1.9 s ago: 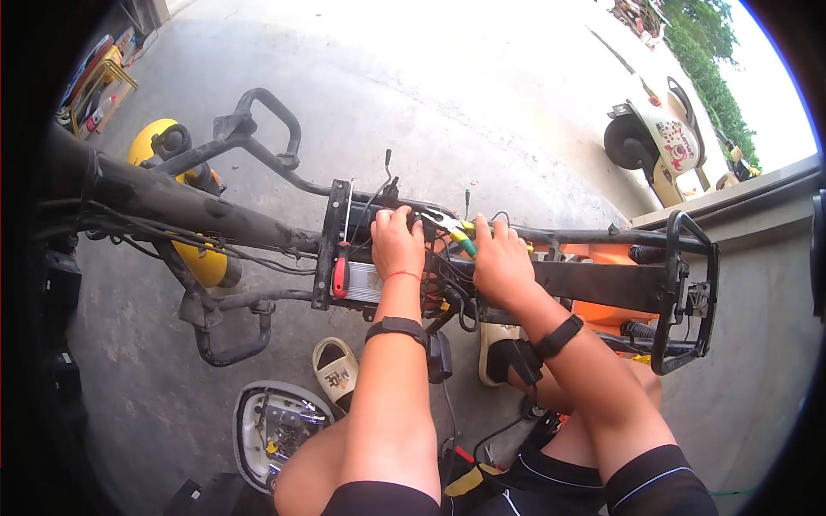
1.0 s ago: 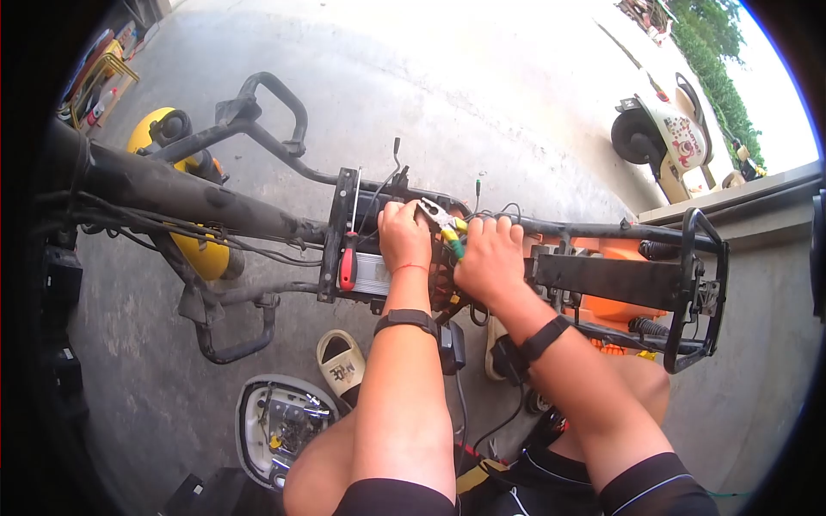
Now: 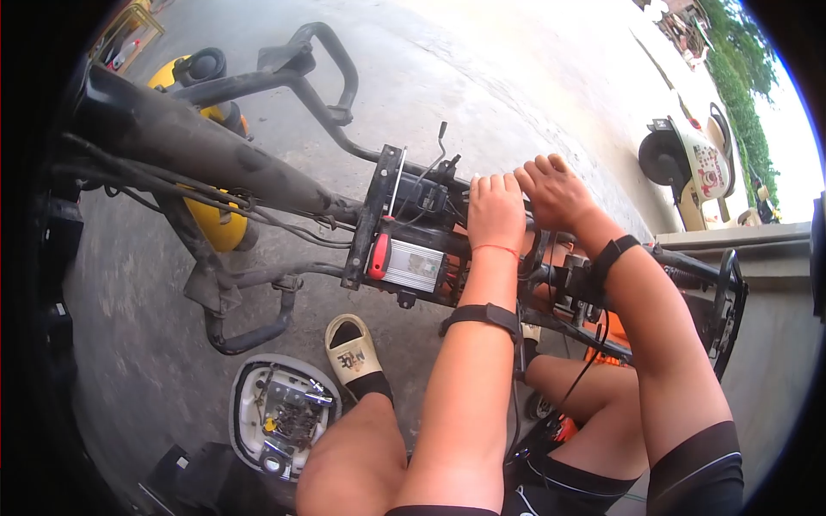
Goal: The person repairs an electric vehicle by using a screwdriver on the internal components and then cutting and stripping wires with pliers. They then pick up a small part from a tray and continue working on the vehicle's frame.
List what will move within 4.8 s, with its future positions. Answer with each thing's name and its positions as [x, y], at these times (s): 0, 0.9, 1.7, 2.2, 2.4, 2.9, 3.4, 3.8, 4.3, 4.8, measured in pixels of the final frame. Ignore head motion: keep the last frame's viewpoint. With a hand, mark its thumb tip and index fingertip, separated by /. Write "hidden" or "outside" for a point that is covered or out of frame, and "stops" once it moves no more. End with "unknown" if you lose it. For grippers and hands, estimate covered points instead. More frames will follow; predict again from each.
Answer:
green and yellow pliers: [500, 189] [526, 177] [625, 372] [646, 344] [637, 346] [559, 262] [518, 224] [575, 263] [574, 344] [566, 371]
left hand: [510, 190]/[509, 184] [465, 202]/[470, 188] [462, 203]/[457, 199] [463, 199]/[452, 198] [467, 200]/[453, 197] [470, 204]/[461, 199] [464, 207]/[461, 200] stops
right hand: [532, 194]/[523, 178] [548, 175]/[530, 150] [592, 418]/[575, 395] [590, 379]/[567, 367] [579, 378]/[557, 366] [550, 302]/[558, 278] [537, 247]/[546, 222] [563, 311]/[562, 283] [576, 382]/[571, 367] [563, 399]/[551, 380]

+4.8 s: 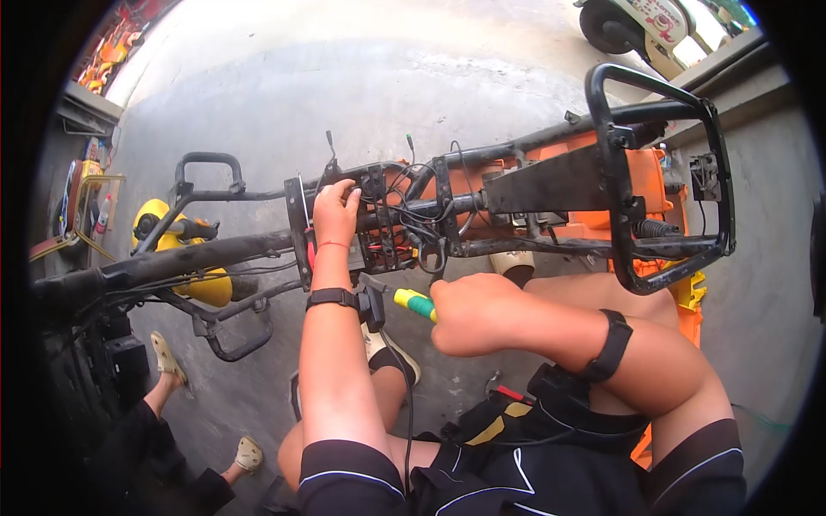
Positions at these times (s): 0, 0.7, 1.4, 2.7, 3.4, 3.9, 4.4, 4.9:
green and yellow pliers: [409, 299] [427, 315] hidden [451, 327] stops
left hand: [358, 193]/[351, 182] [201, 492]/[176, 465] [353, 430]/[349, 426] [375, 264]/[373, 237] [374, 265]/[375, 242] stops
right hand: [453, 326]/[455, 309] [439, 336]/[452, 310] [435, 355]/[443, 338] [406, 255]/[402, 241] [397, 251]/[397, 244] [405, 255]/[400, 242] [407, 263]/[408, 247] [399, 269]/[401, 265]

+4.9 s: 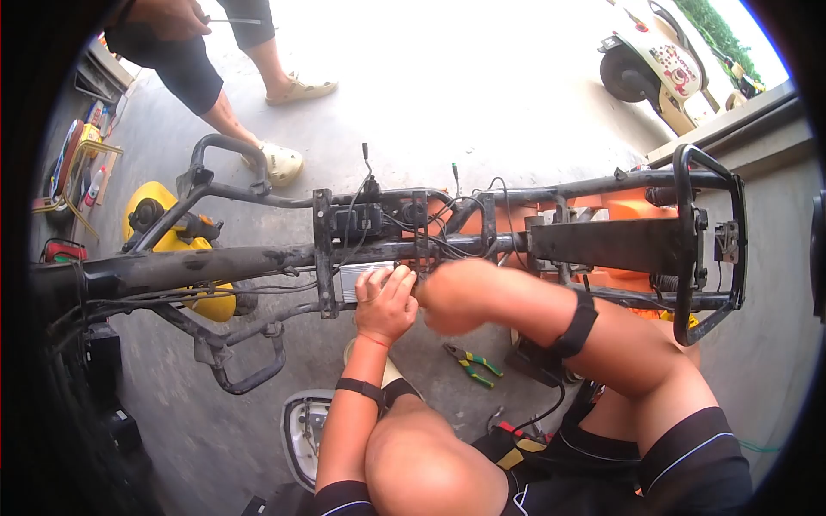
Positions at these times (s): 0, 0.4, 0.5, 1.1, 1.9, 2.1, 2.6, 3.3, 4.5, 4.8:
right hand: [447, 308]/[445, 303] [421, 274]/[420, 265] [426, 279]/[425, 268] [448, 286]/[448, 262] [444, 291]/[444, 281] [442, 291]/[442, 283] [439, 294]/[438, 282] [449, 297]/[439, 274] [441, 293]/[432, 273] [439, 296]/[428, 275]

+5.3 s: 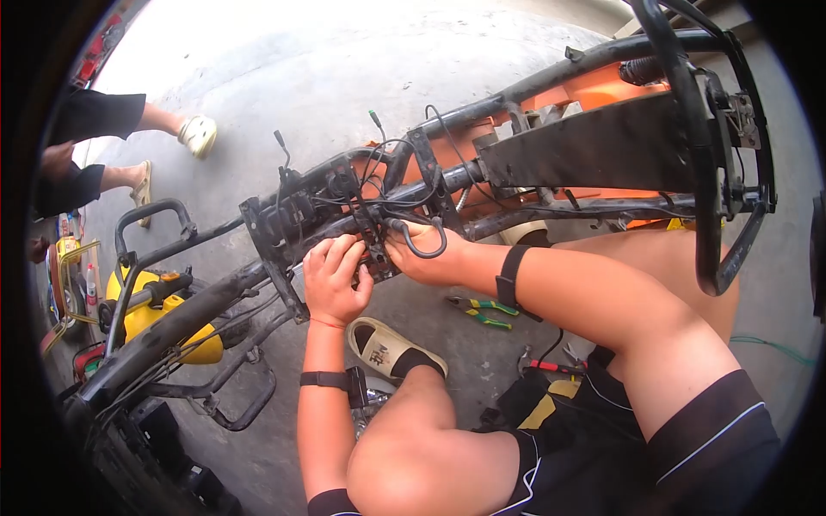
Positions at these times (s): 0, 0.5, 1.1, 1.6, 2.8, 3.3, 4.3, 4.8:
right hand: [405, 254]/[386, 233] [396, 254]/[377, 235] [386, 241]/[372, 229] [379, 246]/[367, 236] [395, 253]/[384, 240] [408, 262]/[389, 246] [392, 237]/[377, 222] [401, 255]/[389, 240]

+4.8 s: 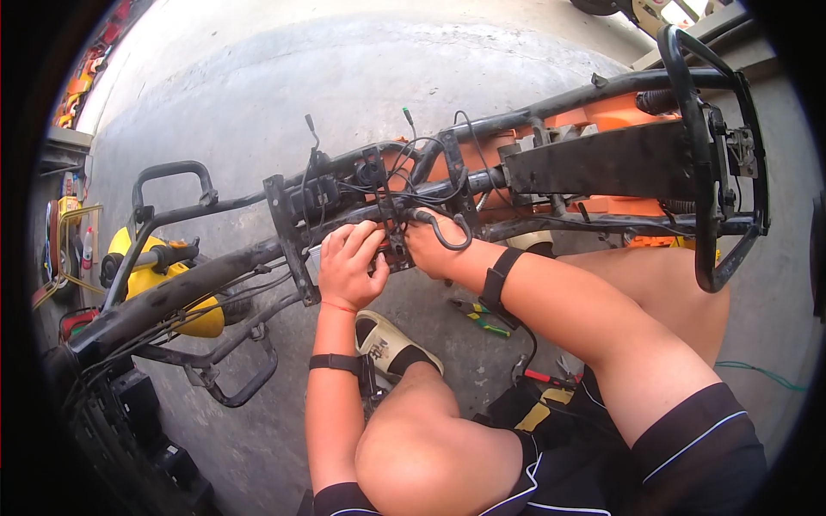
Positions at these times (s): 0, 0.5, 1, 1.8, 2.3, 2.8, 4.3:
right hand: [417, 249]/[406, 234] [415, 244]/[411, 229] [412, 238]/[410, 227] [411, 236]/[412, 216] [412, 233]/[421, 221] [408, 232]/[405, 222] [383, 285]/[382, 276]

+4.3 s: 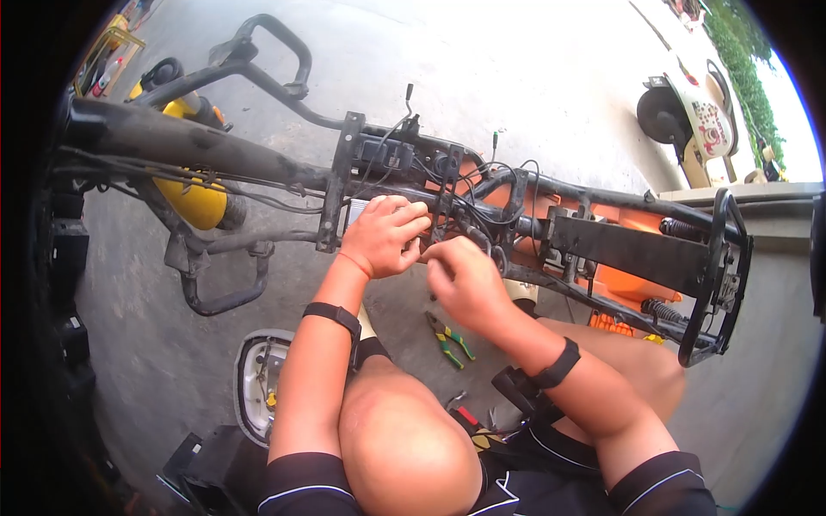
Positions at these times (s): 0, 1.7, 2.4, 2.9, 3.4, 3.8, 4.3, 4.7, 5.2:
left hand: [415, 238]/[424, 221] [410, 241]/[419, 224] [411, 241]/[418, 225] [411, 240]/[421, 221] [411, 240]/[421, 222] [411, 238]/[421, 221] [413, 245]/[418, 231] [377, 246]/[369, 215] [285, 341]/[311, 329]
right hand: [433, 266]/[436, 257] [427, 160]/[445, 167] [429, 154]/[431, 150] [448, 149]/[449, 149] [438, 156]/[446, 162] [444, 155]/[450, 157] [429, 179]/[437, 162] [427, 156]/[450, 152] [316, 374]/[304, 356]

